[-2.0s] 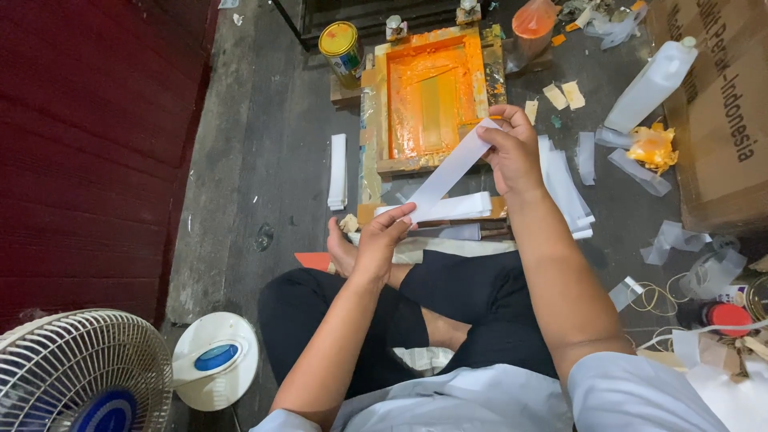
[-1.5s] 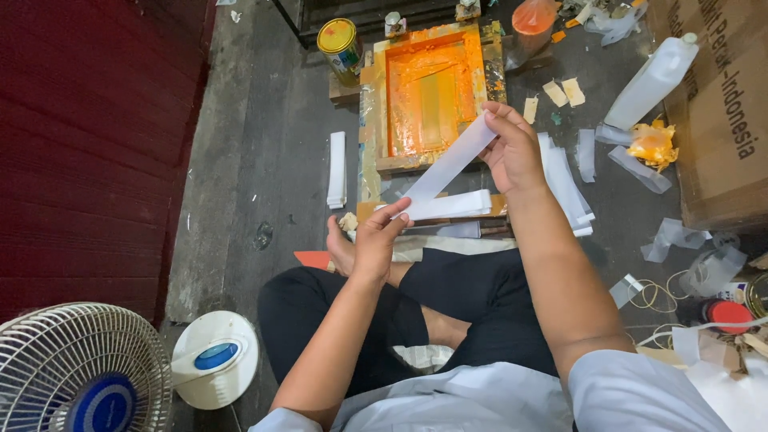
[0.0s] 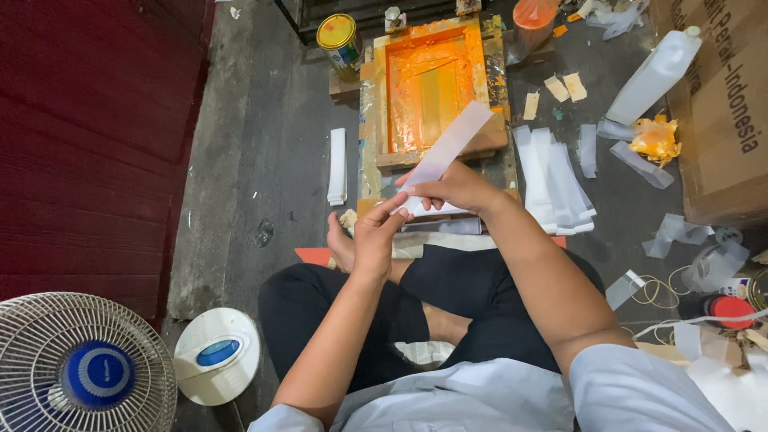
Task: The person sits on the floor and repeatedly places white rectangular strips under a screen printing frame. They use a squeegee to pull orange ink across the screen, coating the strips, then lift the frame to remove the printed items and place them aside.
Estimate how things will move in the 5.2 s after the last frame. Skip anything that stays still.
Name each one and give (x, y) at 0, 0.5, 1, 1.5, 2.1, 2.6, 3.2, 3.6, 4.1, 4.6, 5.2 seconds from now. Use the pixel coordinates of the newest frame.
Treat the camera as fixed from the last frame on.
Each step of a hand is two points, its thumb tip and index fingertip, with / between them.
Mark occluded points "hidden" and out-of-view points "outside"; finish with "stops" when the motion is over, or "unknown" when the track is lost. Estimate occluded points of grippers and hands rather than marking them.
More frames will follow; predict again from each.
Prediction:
translucent white strip: (443, 152) (443, 153) (435, 167) (389, 198) (339, 161) (334, 150) (349, 159) stops
left hand: (406, 212)/(402, 191) (404, 212)/(400, 192) (385, 221)/(381, 202) (349, 241)/(347, 227) (310, 197)/(312, 189) (315, 195)/(319, 188) (325, 191)/(332, 180) (321, 192)/(329, 179) (323, 188)/(327, 176) (349, 182)/(342, 171) (355, 188)/(347, 188)
right hand: (409, 191)/(401, 178) (413, 182)/(406, 172) (429, 161)/(428, 159) (411, 164)/(412, 175) (332, 134)/(334, 137) (320, 112)/(311, 111) (336, 118)/(330, 120) (332, 129)/(332, 125) (339, 129)/(337, 122) (315, 146)/(322, 128) (316, 153)/(328, 132)

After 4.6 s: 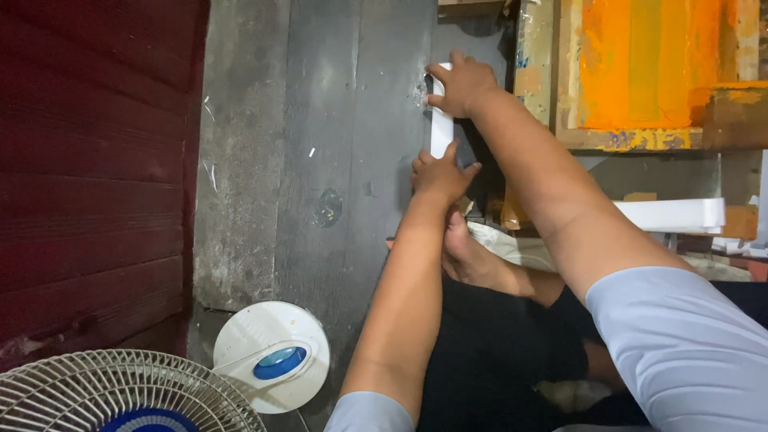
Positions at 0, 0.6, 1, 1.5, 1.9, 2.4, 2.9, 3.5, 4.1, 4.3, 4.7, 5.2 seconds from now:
translucent white strip: (442, 121) (445, 122) (445, 121) (446, 115) (447, 109) (457, 126) stops
translucent white strip: hidden hidden hidden hidden hidden (678, 231) (641, 217) (642, 221) (649, 227) (649, 227) (654, 230) (667, 232)
left hand: (479, 162)/(456, 140) (478, 169)/(456, 162) (476, 169)/(459, 155) (466, 154)/(453, 132) (482, 159)/(467, 139) (610, 254)/(609, 228) (581, 237)/(586, 204) (578, 236)/(581, 205) (581, 239)/(584, 208) (580, 236)/(580, 207) (588, 240)/(588, 211) (601, 244)/(595, 213)
right hand: (422, 98)/(429, 68) (421, 108)/(435, 74) (422, 105)/(437, 75) (418, 100)/(417, 81) (565, 206)/(558, 192) (765, 210)/(758, 198) (697, 239)/(689, 202) (701, 241)/(695, 214) (704, 251)/(704, 218) (706, 252)/(707, 218) (707, 253)/(710, 221) (726, 251)/(728, 215)

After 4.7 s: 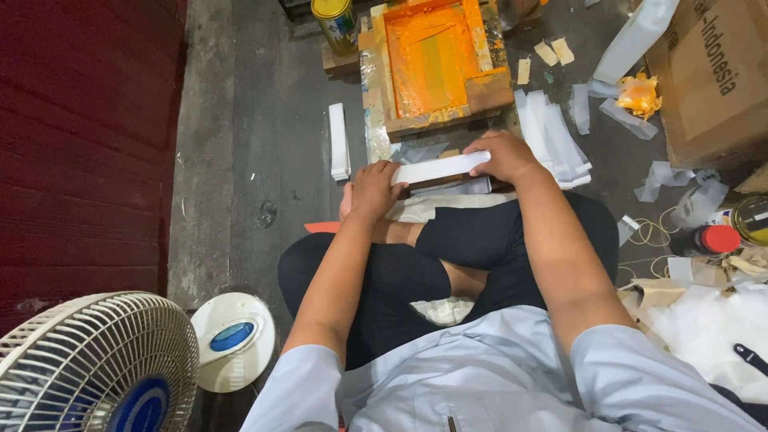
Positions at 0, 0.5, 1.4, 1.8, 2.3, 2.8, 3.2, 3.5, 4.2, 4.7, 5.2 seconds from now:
translucent white strip: (439, 168) (440, 164) (423, 161) (418, 165) (424, 164) (416, 157) (400, 141) (401, 147) (428, 140) (442, 150) (441, 147)
left hand: (404, 184)/(400, 165) (405, 181)/(398, 163) (381, 181)/(372, 164) (376, 190)/(372, 178) (383, 183)/(377, 178) (370, 173)/(366, 171) (378, 150)/(366, 136) (406, 160)/(383, 136) (417, 185)/(412, 151) (421, 201)/(423, 166) (406, 190)/(409, 176)
right hand: (473, 175)/(469, 155) (474, 168)/(471, 147) (455, 157)/(450, 140) (454, 154)/(452, 142) (468, 153)/(462, 144) (457, 144)/(454, 136) (443, 154)/(444, 149) (432, 180)/(424, 173) (425, 168)/(425, 170) (450, 131)/(453, 137) (474, 115)/(476, 115)

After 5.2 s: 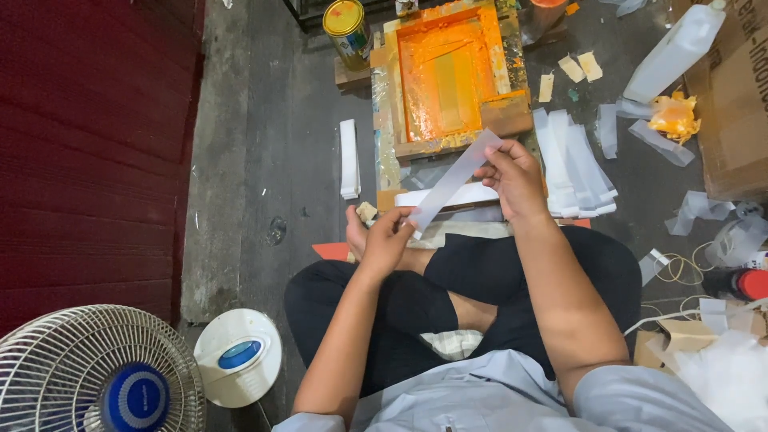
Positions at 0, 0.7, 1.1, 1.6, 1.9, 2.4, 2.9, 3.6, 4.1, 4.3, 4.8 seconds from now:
translucent white strip: (452, 182) (451, 176) (450, 179) (454, 194) (450, 193) (452, 188) (438, 187) (434, 180) (437, 171) (441, 161) (451, 116)
wooden screen printing frame: (446, 79) (446, 79) (446, 79) (446, 79) (446, 79) (446, 79) (446, 79) (448, 77) (446, 67) (444, 52) (447, 32)
wooden squeegee: (505, 113) (505, 113) (505, 113) (505, 113) (505, 113) (505, 113) (505, 113) (512, 108) (512, 95) (508, 65) (516, 35)
left hand: (414, 225)/(418, 210) (410, 211)/(408, 204) (403, 204)/(413, 206) (417, 224)/(410, 209) (418, 222)/(412, 208) (416, 223)/(412, 210) (414, 225)/(408, 214) (415, 207)/(406, 192) (425, 204)/(426, 185) (434, 198)/(434, 174) (457, 142)/(447, 125)
right hand: (488, 150)/(490, 150) (494, 144)/(496, 137) (490, 148)/(489, 131) (490, 159)/(485, 134) (475, 163)/(472, 146) (466, 166)/(463, 152) (450, 161)/(450, 155) (473, 150)/(461, 127) (471, 135)/(470, 113) (461, 107)/(468, 98) (469, 73)/(467, 60)

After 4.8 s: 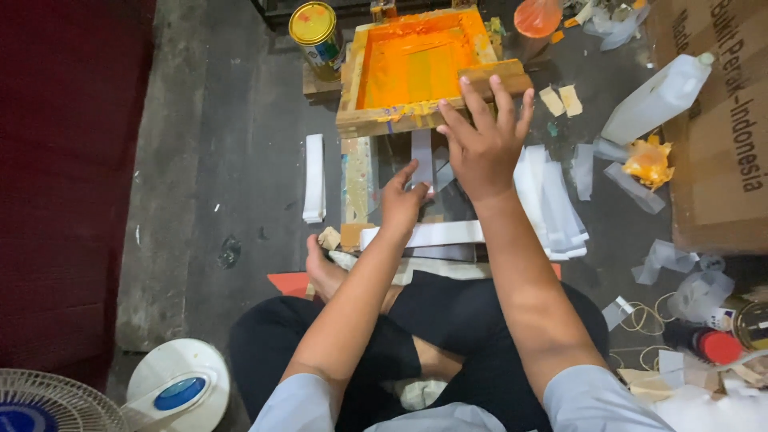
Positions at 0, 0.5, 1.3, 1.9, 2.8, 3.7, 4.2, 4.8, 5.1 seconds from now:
wooden screen printing frame: (419, 71) (421, 69) (404, 116) (398, 110) stops
wooden squeegee: (494, 80) (495, 82) (470, 159) (442, 128) (416, 179) (408, 101) (408, 126) (413, 142) (415, 97)
left hand: (426, 182)/(417, 161) (433, 190)/(401, 155) (346, 205)/(325, 176) (339, 190)/(323, 171) (334, 186)/(327, 175) stops
right hand: (441, 118)/(440, 106) (440, 125)/(440, 109) (434, 191)/(441, 151) (424, 136)/(437, 123) (393, 173)/(418, 176) (388, 90)/(401, 102) (396, 141)/(400, 135) (388, 150)/(405, 141) (391, 105)/(400, 107)

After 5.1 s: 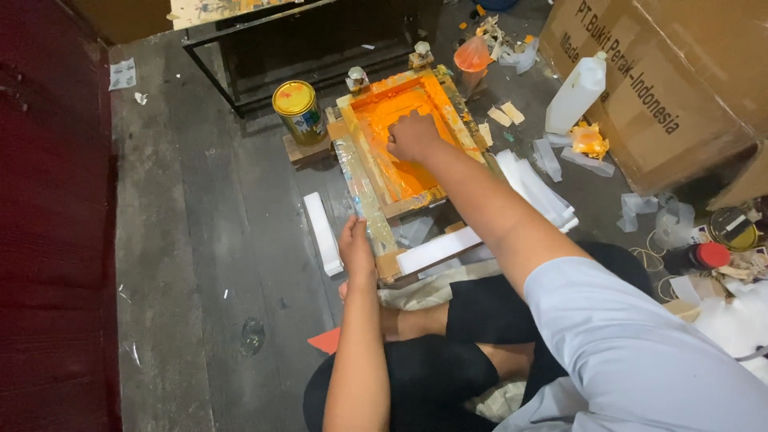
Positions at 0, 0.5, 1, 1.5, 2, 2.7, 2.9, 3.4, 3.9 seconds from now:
wooden squeegee: (407, 132) (418, 165) (406, 165) (408, 146) (425, 194) (400, 145) (405, 151) (409, 162) (407, 149)
right hand: (391, 142)/(397, 143) (399, 182)/(408, 171) (386, 165)/(397, 158) (387, 163)/(400, 157) (402, 198)/(412, 192) (384, 160)/(395, 153) (389, 167)/(400, 160) (387, 158)/(404, 156) (393, 160)/(402, 162)

